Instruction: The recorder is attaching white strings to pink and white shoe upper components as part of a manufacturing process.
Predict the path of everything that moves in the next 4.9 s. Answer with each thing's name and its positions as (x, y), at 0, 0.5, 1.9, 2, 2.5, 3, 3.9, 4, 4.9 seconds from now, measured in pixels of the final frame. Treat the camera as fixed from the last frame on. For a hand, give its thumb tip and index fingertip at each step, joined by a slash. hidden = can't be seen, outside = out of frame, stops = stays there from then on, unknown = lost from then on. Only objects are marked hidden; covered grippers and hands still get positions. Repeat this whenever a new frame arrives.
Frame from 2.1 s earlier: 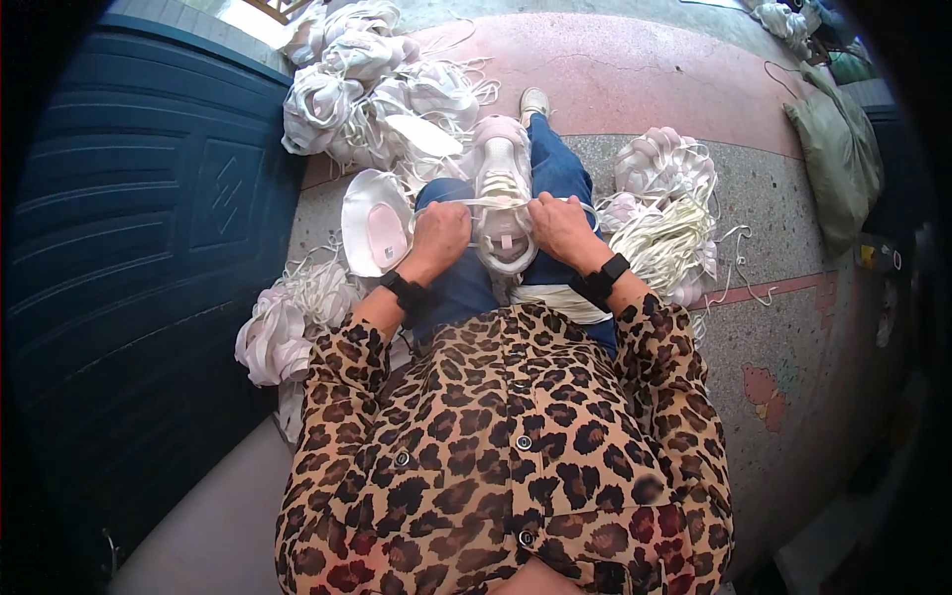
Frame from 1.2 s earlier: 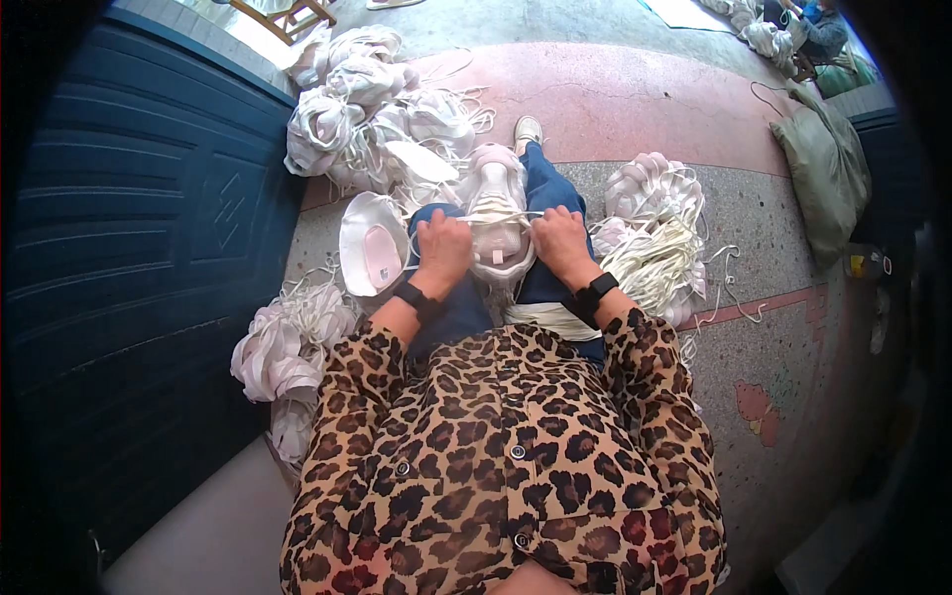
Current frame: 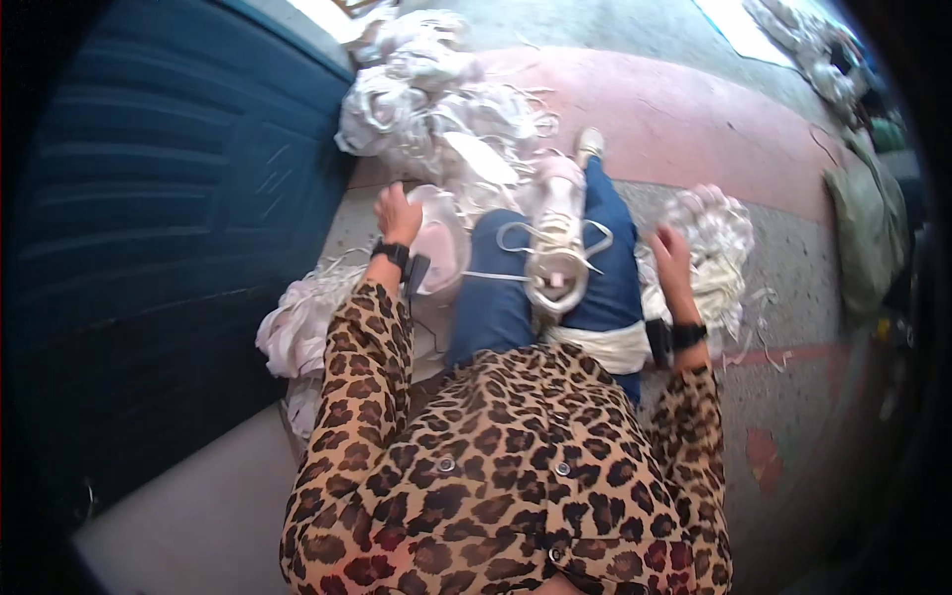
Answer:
pink and white shoe upper: (436, 241) (390, 219) (443, 265) (445, 270) (454, 250) (475, 241) (557, 263) (557, 261) (534, 236)
white shoelace: hidden hidden hidden hidden (417, 234) (449, 216) (542, 228) (540, 228) (545, 212)
left hand: (423, 198)/(406, 189) (355, 209)/(355, 215) (442, 214)/(447, 198) (446, 219)/(449, 204) (366, 229)/(363, 225) (433, 265)/(434, 249) (514, 286)/(507, 265) (514, 287)/(507, 259) (488, 257)/(489, 236)
right hand: (653, 241)/(658, 232) (562, 240)/(560, 226) (441, 300)/(442, 282) (441, 301)/(446, 285) (458, 304)/(457, 288) (472, 282)/(469, 267) (599, 285)/(561, 283) (602, 280)/(563, 276) (561, 279)/(562, 273)

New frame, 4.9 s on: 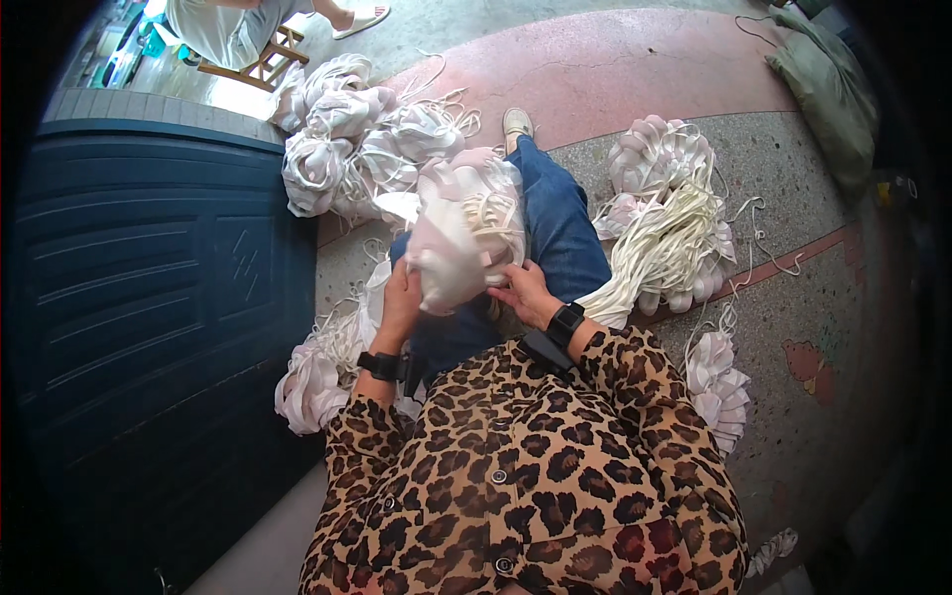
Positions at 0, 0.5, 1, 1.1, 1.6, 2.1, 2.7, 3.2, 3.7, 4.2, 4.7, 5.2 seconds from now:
pink and white shoe upper: (455, 238) (479, 231) stops
white shoelace: (456, 213) (457, 204) (467, 206) (467, 205) (468, 209) (460, 211) (509, 213) (525, 201) (528, 214) (554, 219) (556, 223) (483, 220)
left hand: (418, 272)/(415, 253) (451, 262)/(439, 244) (467, 261)/(454, 260) (469, 260)/(455, 259) (463, 268)/(458, 263) (436, 222)/(443, 215) (464, 216)/(465, 211) (470, 213)/(465, 210) (417, 217)/(417, 210) (438, 227)/(447, 217) (426, 272)/(433, 231) (211, 254)/(216, 243)
right hand: (501, 269)/(505, 262) (529, 251)/(529, 243) (511, 254)/(518, 232) (511, 253)/(522, 223) (509, 244)/(507, 224) (480, 209)/(477, 207) (579, 217)/(565, 237) (675, 188)/(649, 212) (809, 227)/(805, 231) (882, 325)/(879, 329) unknown

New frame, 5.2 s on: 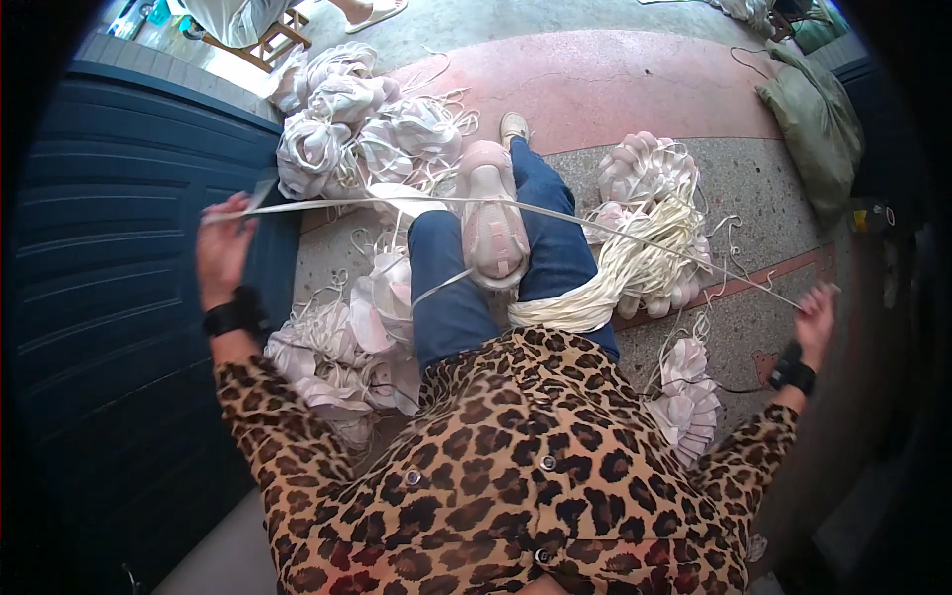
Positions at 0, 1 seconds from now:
left hand: (216, 218)/(223, 208) (473, 196)/(478, 202)
right hand: (824, 293)/(823, 294) (521, 209)/(519, 206)

